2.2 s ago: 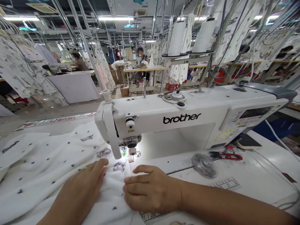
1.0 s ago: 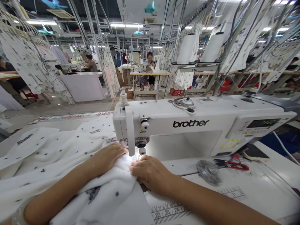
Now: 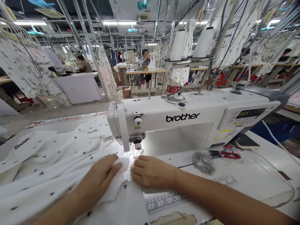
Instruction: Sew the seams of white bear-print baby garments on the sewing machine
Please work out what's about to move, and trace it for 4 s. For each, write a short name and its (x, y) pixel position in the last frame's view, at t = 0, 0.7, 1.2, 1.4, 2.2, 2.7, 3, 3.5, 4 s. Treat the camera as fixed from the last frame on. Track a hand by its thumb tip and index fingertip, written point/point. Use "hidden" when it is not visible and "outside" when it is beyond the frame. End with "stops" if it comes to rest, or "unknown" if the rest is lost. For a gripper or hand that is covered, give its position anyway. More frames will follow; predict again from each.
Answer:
white bear-print baby garment: (63, 166) (73, 159) (69, 162) (67, 161) (73, 162) (71, 161) (68, 161) (68, 160) (67, 157)
left hand: (121, 164)/(113, 173) (124, 162)/(124, 162) (117, 168)/(130, 166) (118, 162)/(128, 162) (129, 164)/(128, 162) (123, 165)/(130, 167) (123, 167)/(130, 166) (120, 161)/(128, 159) (117, 163)/(123, 160)
right hand: (134, 175)/(137, 175) (136, 175)/(135, 171) (136, 171)/(141, 171) (135, 169)/(138, 167) (136, 169)/(136, 168) (136, 167)/(137, 168) (135, 169)/(129, 163) (134, 168)/(134, 158) (136, 190)/(131, 174)

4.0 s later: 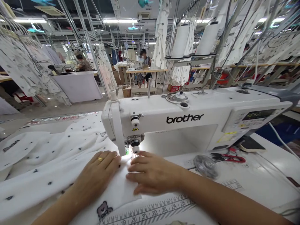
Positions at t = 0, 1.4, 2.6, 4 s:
left hand: (114, 165)/(120, 163) (112, 190)/(129, 184) (119, 171)/(129, 167) (115, 167)/(127, 157)
right hand: (133, 196)/(129, 178) (137, 212)/(143, 204) (135, 195)/(129, 188) (131, 175)/(129, 160)

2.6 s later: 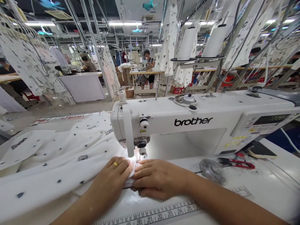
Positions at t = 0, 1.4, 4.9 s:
white bear-print baby garment: (66, 159) (68, 157) outside
left hand: (124, 172)/(134, 169) (119, 168)/(131, 159) unknown
right hand: (140, 197)/(134, 190) (136, 177)/(134, 161) unknown

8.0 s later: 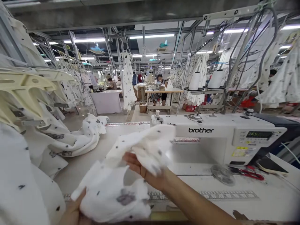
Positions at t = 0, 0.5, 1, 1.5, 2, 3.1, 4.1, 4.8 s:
small ruffled bear-print garment piece: (124, 175) (121, 183) (127, 177) (130, 174) (137, 159) (136, 158) (133, 153) (130, 153)
left hand: (95, 182)/(95, 172) (117, 189)/(123, 187) (137, 181)/(144, 169) (145, 177)/(152, 167) (148, 164)/(156, 157) (148, 165)/(161, 165) (146, 156)/(157, 157) (145, 155)/(155, 155)
right hand: (143, 148)/(134, 154) (134, 214)/(129, 198) (157, 180)/(151, 174) (162, 184)/(156, 180) (161, 173)/(160, 171) (164, 168)/(162, 167) (161, 168)/(157, 158) (163, 165)/(159, 159)

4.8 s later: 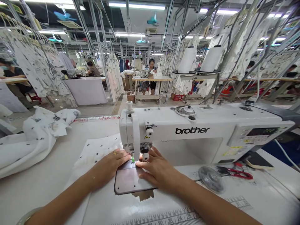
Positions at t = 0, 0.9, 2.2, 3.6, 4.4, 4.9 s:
small ruffled bear-print garment piece: (94, 164) (92, 194) (97, 189) (102, 180) (98, 176) (94, 177)
left hand: (118, 161)/(132, 158) (104, 146)/(109, 139) (124, 178)/(136, 168) (125, 169)/(135, 168) (122, 162)/(133, 161) (88, 152)/(90, 151)
right hand: (140, 175)/(135, 166) (141, 172)/(134, 170) (137, 178)/(135, 173) (138, 179)/(135, 171) (140, 170)/(138, 165) (141, 165)/(139, 164)

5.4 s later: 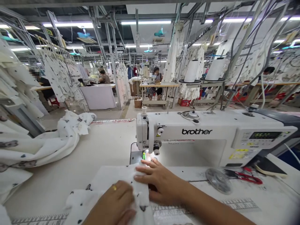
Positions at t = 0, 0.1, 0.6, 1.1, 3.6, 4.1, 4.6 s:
small ruffled bear-print garment piece: (115, 191) (115, 191) (121, 190) (117, 192) (121, 209) (141, 213) (141, 202)
large white bear-print fabric panel: hidden hidden hidden outside (67, 197) (97, 192) (93, 176)
left hand: (126, 217)/(130, 207) (132, 208)/(138, 190) (141, 186)/(147, 165) (141, 190)/(146, 167) unknown
right hand: (146, 195)/(133, 181) (148, 188)/(136, 179) (148, 174)/(145, 170) (150, 173)/(145, 172) outside (146, 207)/(141, 194) (140, 180)/(134, 179)

